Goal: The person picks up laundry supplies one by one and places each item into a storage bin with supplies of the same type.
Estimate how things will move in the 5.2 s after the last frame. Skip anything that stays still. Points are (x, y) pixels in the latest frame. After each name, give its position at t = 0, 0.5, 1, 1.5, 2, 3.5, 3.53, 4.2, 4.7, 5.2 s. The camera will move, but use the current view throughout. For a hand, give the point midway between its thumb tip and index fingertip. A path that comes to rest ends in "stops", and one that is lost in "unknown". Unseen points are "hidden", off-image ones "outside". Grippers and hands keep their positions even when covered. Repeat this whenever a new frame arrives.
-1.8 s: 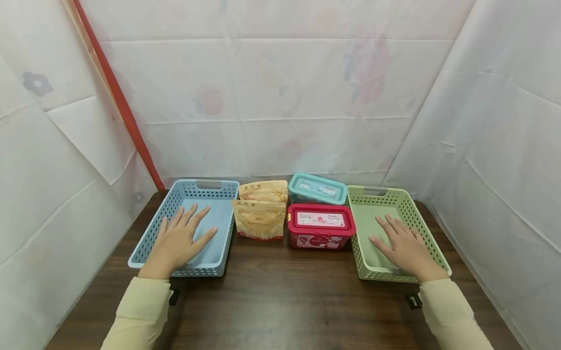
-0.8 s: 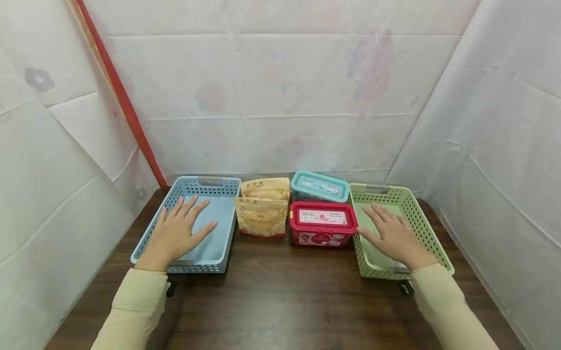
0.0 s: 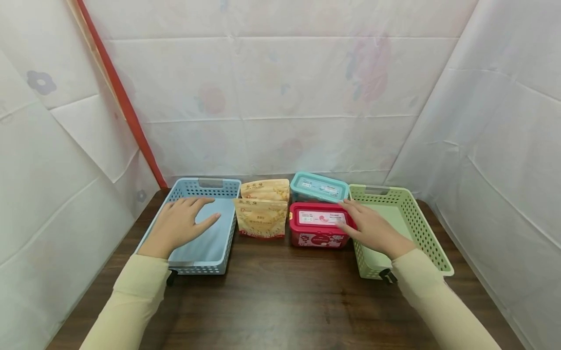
yellow laundry supply pouch: (261, 217) (261, 217) (261, 217) (261, 217) (262, 217) (253, 198) (252, 197) (231, 191) (210, 184) (203, 185)
left hand: (208, 209) (215, 206) (224, 204) (227, 205) (229, 207) (213, 186) (213, 185) (193, 175) (170, 167) (164, 172)
right hand: (330, 214) (310, 215) (293, 211) (283, 211) (278, 211) (269, 184) (268, 184) (250, 177) (229, 172) (217, 174)

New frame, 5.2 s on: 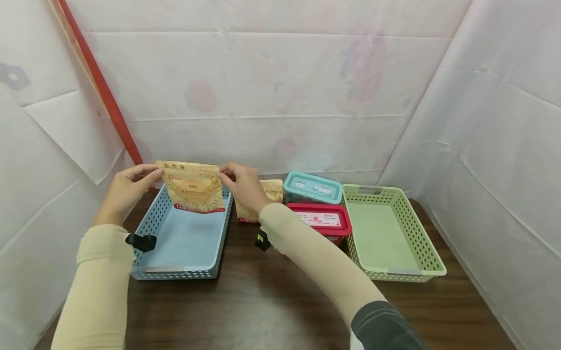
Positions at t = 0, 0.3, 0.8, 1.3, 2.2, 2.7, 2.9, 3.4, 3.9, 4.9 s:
left hand: (152, 172) (153, 172) (155, 176) (158, 184) (157, 182) (154, 177) (155, 176) (166, 177) (193, 183) (222, 187)
right hand: (208, 175) (206, 176) (204, 179) (206, 183) (205, 181) (205, 180) (209, 178) (225, 177) (252, 180) (278, 187)

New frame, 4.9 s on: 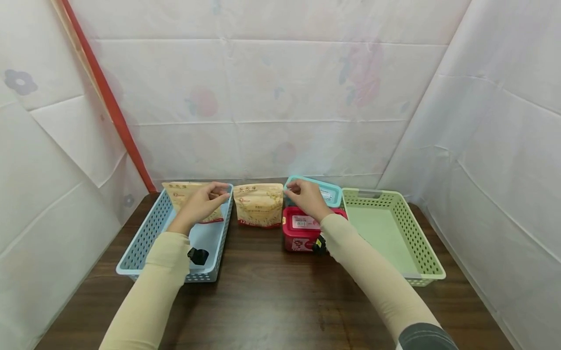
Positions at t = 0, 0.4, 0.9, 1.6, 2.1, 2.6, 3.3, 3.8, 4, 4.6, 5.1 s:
yellow laundry supply pouch: (259, 205) (258, 205) (258, 206) (256, 202) (255, 197) (246, 189) (222, 190) (201, 190) (194, 192) (185, 204) (188, 209)
left hand: (222, 191) (226, 193) (227, 199) (224, 194) (221, 188) (210, 176) (185, 174) (160, 176) (154, 178) (145, 192) (149, 199)
right hand: (277, 190) (273, 193) (270, 199) (270, 194) (269, 187) (262, 178) (241, 181) (221, 182) (214, 182) (201, 196) (201, 200)

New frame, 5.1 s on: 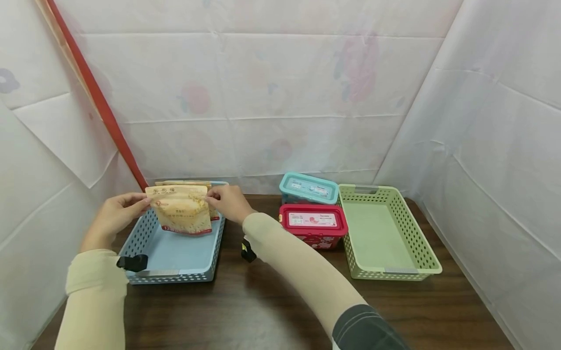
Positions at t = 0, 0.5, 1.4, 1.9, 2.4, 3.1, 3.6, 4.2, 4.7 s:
left hand: (142, 199) (141, 205) (139, 205) (133, 200) (130, 196) (154, 199) (173, 202) (199, 210) (228, 219)
right hand: (195, 200) (193, 204) (194, 207) (194, 206) (199, 206) (210, 211) (224, 217) (254, 216) (280, 221)

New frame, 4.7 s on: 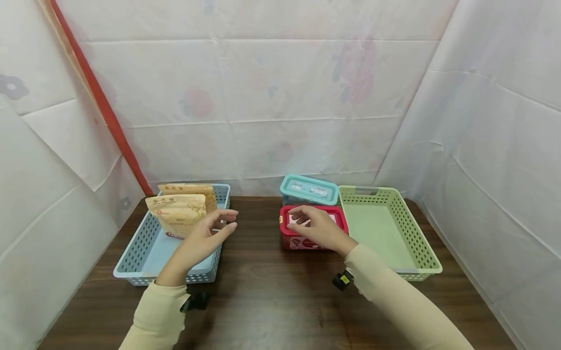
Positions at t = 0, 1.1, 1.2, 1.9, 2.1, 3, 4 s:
left hand: (229, 220) (262, 238) (263, 236) (266, 221) (270, 220) (272, 218) (265, 216)
right hand: (281, 221) (323, 224) (329, 222) (337, 217) (337, 216) (335, 216) (325, 220)

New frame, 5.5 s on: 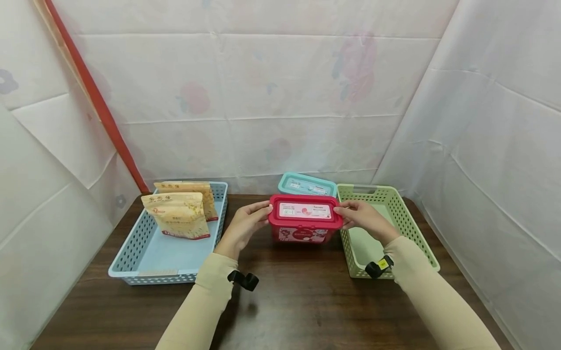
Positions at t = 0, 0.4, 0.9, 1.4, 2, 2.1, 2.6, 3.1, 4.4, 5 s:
red laundry pod box: (305, 217) (313, 211) (328, 205) (347, 202) (367, 204) (370, 203) (381, 201) (383, 203) (378, 209) (377, 214)
left hand: (264, 205) (269, 198) (282, 192) (301, 188) (321, 188) (324, 187) (339, 185) (344, 188) (344, 201) (342, 207)
right hand: (329, 211) (339, 202) (356, 196) (376, 192) (395, 194) (397, 195) (406, 194) (410, 196) (400, 201) (399, 206)

